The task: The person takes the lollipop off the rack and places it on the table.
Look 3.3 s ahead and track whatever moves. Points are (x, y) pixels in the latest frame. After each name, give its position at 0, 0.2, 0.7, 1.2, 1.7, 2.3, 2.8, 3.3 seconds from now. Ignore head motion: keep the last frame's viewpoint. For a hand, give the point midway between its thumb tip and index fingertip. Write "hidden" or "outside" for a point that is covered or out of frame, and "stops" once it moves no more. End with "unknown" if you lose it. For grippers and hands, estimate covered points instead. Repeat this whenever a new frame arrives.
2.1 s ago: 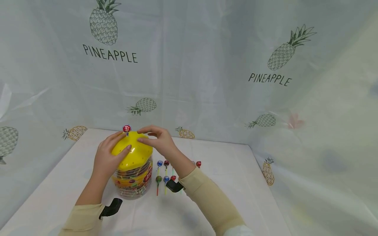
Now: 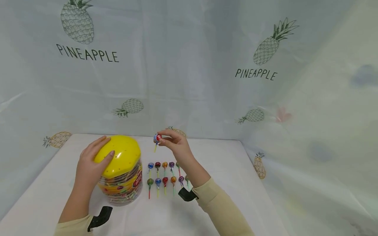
red and blue wrapped lollipop: (157, 140) (165, 143) (181, 154) (191, 165) (195, 172) (194, 179) stops
right hand: (158, 138) (166, 142) (181, 153) (192, 164) (196, 173) (194, 180) stops

